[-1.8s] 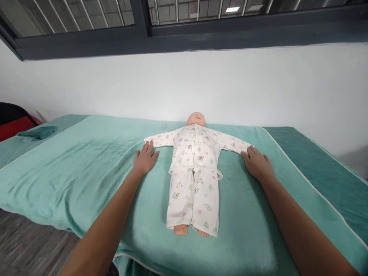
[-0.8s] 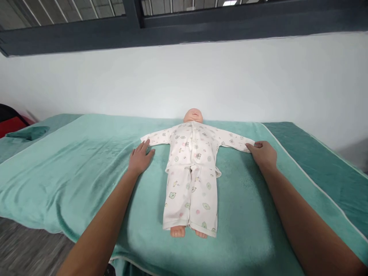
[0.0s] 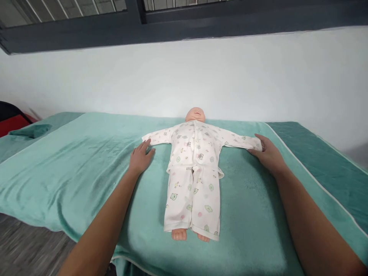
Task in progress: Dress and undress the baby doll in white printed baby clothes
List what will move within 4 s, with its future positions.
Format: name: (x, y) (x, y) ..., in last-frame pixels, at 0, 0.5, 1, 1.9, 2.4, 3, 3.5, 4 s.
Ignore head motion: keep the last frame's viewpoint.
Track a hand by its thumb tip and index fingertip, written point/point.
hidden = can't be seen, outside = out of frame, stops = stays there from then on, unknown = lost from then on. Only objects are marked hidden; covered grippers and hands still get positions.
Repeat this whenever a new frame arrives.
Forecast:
bundle of white clothes with teal prints: hidden hidden hidden hidden hidden (133, 190) (189, 180) (264, 161)
right hand: (249, 149)/(254, 134) (251, 146)/(255, 136) (237, 146)/(238, 138) (248, 148)/(249, 144) unknown

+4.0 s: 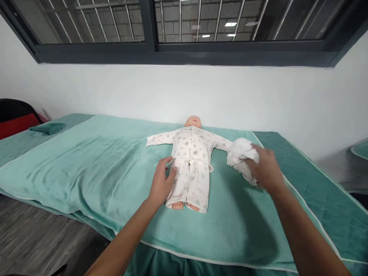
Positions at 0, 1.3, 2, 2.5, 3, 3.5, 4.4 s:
bundle of white clothes with teal prints: (242, 157) (256, 176) stops
left hand: (175, 167)/(174, 157) (191, 126)/(198, 125) (191, 128)/(195, 126) (190, 129)/(197, 127) (191, 131)/(194, 131) stops
right hand: (249, 153)/(253, 140) (197, 128)/(195, 125) (198, 128)/(195, 125) (197, 129)/(194, 125) (201, 129)/(198, 126) (201, 135)/(195, 134) (199, 135)/(192, 133)

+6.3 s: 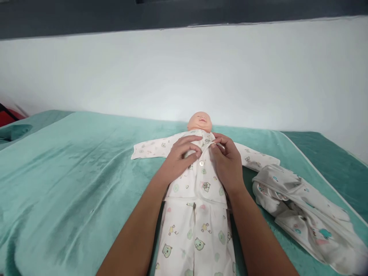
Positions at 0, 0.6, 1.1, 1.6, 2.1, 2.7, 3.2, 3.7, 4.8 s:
white printed baby shirt: (198, 169) (199, 171) (197, 172) (197, 172) (196, 172) (197, 172) (197, 176) (195, 173) (236, 181)
left hand: (200, 152)/(202, 155) (201, 165)/(198, 163) (203, 165)/(196, 164) (200, 162)/(199, 164) (201, 163)/(196, 164) (201, 162)/(204, 162) (203, 166)/(201, 156) (201, 157)/(202, 153) (153, 146)/(149, 144)
right hand: (212, 144)/(214, 144) (217, 143)/(214, 148) (202, 150)/(212, 168) (203, 149)/(207, 168) (202, 150)/(205, 168) (206, 146)/(208, 165) (197, 153)/(201, 150) (254, 144)/(251, 140) (241, 161)/(229, 144)

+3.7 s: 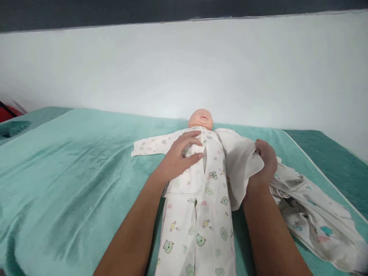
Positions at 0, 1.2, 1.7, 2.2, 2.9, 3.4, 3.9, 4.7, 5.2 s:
white printed baby shirt: (195, 170) (236, 178) (233, 186) (239, 169) (239, 172) (237, 183) (240, 179) (170, 170) (167, 171)
left hand: (203, 154)/(203, 149) (153, 142)/(149, 141) (166, 140)/(172, 132) (168, 141)/(175, 133) (163, 144)/(167, 135) (167, 146)/(176, 134) (167, 147)/(170, 136) (165, 148)/(167, 135) (164, 148)/(165, 135)
right hand: (256, 141)/(253, 137) (242, 158)/(230, 141) (228, 145)/(231, 134) (259, 143)/(264, 134) (236, 141)/(226, 139) (224, 145)/(213, 133) (235, 153)/(220, 138) (179, 152)/(177, 141) (168, 144)/(168, 144)

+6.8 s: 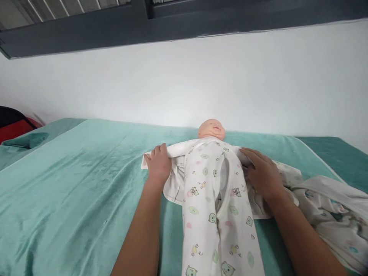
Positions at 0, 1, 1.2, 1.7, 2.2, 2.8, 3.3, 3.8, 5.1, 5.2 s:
baby doll: (213, 179) (205, 159) (204, 159) (207, 181) (201, 182) (200, 185) (198, 160) (204, 181) stops
white printed baby shirt: (177, 178) (256, 183) (257, 184) (253, 181) (253, 180) (252, 183) (255, 186) (267, 203) stops
white printed baby pants: (217, 213) (217, 213) (217, 213) (217, 213) (217, 213) (217, 213) (217, 213) (217, 213) (213, 256) (213, 263)
left hand: (167, 156)/(166, 144) (244, 163)/(243, 157) (241, 161)/(242, 156) (230, 148)/(235, 145) (224, 145)/(229, 143) (226, 150)/(230, 147) (240, 162)/(241, 156) (206, 150)/(203, 142) (196, 157)/(184, 173) (192, 160)/(179, 175)
right hand: (253, 164)/(240, 150) (261, 159)/(255, 153) (261, 159)/(255, 153) (270, 158)/(262, 153) (269, 155)/(271, 152) (270, 157)/(277, 151) (271, 153)/(275, 150) (237, 153)/(232, 149) (218, 169)/(232, 175) (220, 171)/(235, 178)

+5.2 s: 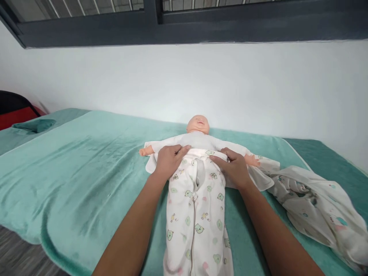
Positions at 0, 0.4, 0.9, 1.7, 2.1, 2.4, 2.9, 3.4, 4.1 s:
white printed baby pants: (197, 211) (195, 224) (196, 233) (193, 236) (191, 244) (191, 254) (188, 261) (189, 252) outside
left hand: (187, 146)/(176, 159) (183, 175)/(177, 164) (177, 170)/(172, 175) (176, 185)/(168, 193) (178, 203)/(173, 191) (182, 221)/(168, 221) outside/(186, 230) (188, 258)/(190, 219) outside/(179, 275)
right hand: (211, 156)/(222, 163) (212, 185)/(218, 172) (221, 182)/(222, 183) (214, 201)/(220, 208) (210, 214)/(216, 205) (200, 235)/(212, 233) outside/(207, 238) (196, 253)/(211, 248) outside

